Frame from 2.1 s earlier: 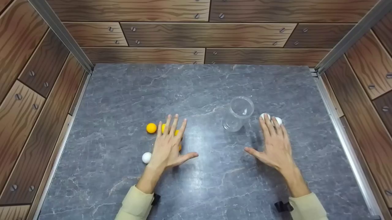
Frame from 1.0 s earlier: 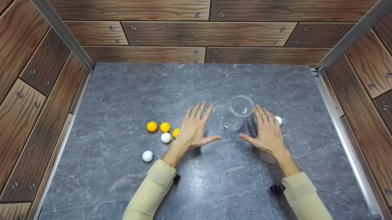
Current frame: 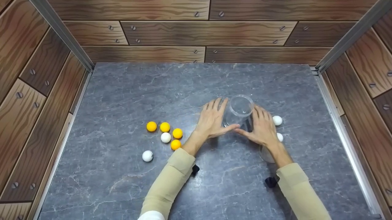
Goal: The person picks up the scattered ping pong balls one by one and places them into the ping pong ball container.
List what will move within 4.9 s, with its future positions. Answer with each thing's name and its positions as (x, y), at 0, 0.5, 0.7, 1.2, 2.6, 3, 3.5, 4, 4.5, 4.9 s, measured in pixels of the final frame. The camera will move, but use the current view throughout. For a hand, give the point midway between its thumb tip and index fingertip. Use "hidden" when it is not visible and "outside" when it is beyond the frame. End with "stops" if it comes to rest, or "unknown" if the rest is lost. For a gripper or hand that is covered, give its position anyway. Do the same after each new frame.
clear plastic ball container: (238, 113) (238, 113) (236, 113) (235, 114) (225, 123) (221, 125) (217, 128) (214, 131) (212, 133) (213, 134)
left hand: (237, 115) (239, 114) (238, 114) (236, 114) (229, 122) (225, 125) (222, 128) (218, 131) (216, 134) (216, 135)
right hand: (248, 120) (246, 120) (244, 121) (243, 122) (234, 130) (231, 132) (228, 135) (225, 137) (224, 140) (227, 141)

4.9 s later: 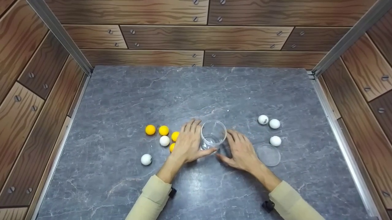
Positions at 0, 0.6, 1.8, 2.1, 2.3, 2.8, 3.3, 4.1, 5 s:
right hand: (225, 145) (238, 142) (264, 124) (267, 122) (267, 121) (266, 121) (265, 121) (266, 121) (260, 120)

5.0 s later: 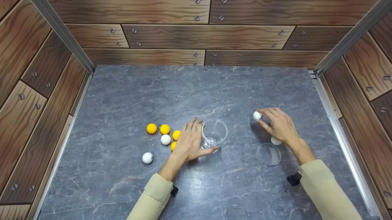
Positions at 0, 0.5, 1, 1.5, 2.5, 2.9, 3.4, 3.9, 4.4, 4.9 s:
white ping pong ball with logo: (258, 116) (249, 117) (242, 118) (237, 118) (215, 128) (212, 128) (210, 129) (207, 140) (207, 140) hidden
right hand: (261, 119) (252, 120) (245, 121) (240, 122) (220, 132) (216, 132) (214, 132) (215, 132) (215, 132) (221, 133)

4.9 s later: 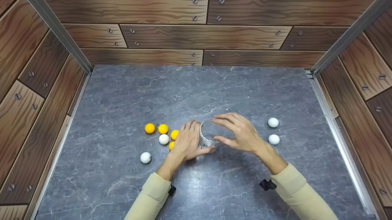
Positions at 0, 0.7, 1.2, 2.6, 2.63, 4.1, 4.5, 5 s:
right hand: (218, 132) (241, 130) (253, 132) (275, 136) (275, 136) (277, 140) (277, 140) (274, 138)

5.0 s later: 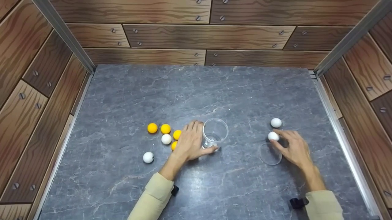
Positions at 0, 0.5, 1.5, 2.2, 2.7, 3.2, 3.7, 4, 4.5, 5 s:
white ping pong ball: (273, 137) (262, 134) (241, 125) (232, 124) (226, 124) (218, 126) (214, 129) (212, 129) (210, 130) (207, 139)
right hand: (276, 138) (265, 136) (245, 128) (236, 127) (230, 127) (223, 130) (217, 131) stops

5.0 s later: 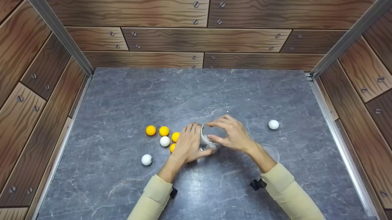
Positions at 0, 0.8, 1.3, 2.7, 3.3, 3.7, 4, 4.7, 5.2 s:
right hand: (213, 134) (221, 133) (234, 131) (264, 127) (271, 125) (275, 125) (278, 124) (277, 126) (277, 127)

